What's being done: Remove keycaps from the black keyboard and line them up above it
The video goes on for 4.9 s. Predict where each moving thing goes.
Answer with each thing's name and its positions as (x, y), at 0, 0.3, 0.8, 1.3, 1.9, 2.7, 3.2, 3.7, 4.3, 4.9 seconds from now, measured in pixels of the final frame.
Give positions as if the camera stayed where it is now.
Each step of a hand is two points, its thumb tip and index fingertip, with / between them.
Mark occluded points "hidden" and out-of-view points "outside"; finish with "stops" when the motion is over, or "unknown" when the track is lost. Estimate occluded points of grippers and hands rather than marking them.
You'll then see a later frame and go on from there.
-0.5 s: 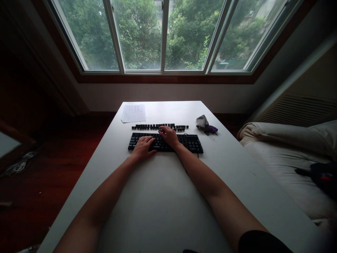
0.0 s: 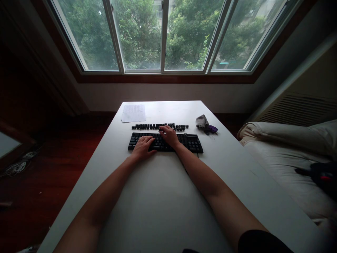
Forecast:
right hand: (161, 132)/(159, 128) (161, 131)/(160, 128) (166, 131)/(164, 129) (169, 139)/(167, 137) stops

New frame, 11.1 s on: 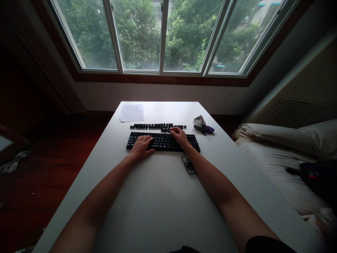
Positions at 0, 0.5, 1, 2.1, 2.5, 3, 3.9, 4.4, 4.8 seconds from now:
right hand: (171, 132)/(171, 131) (171, 133)/(170, 131) (170, 134)/(168, 132) (166, 140)/(164, 138) stops

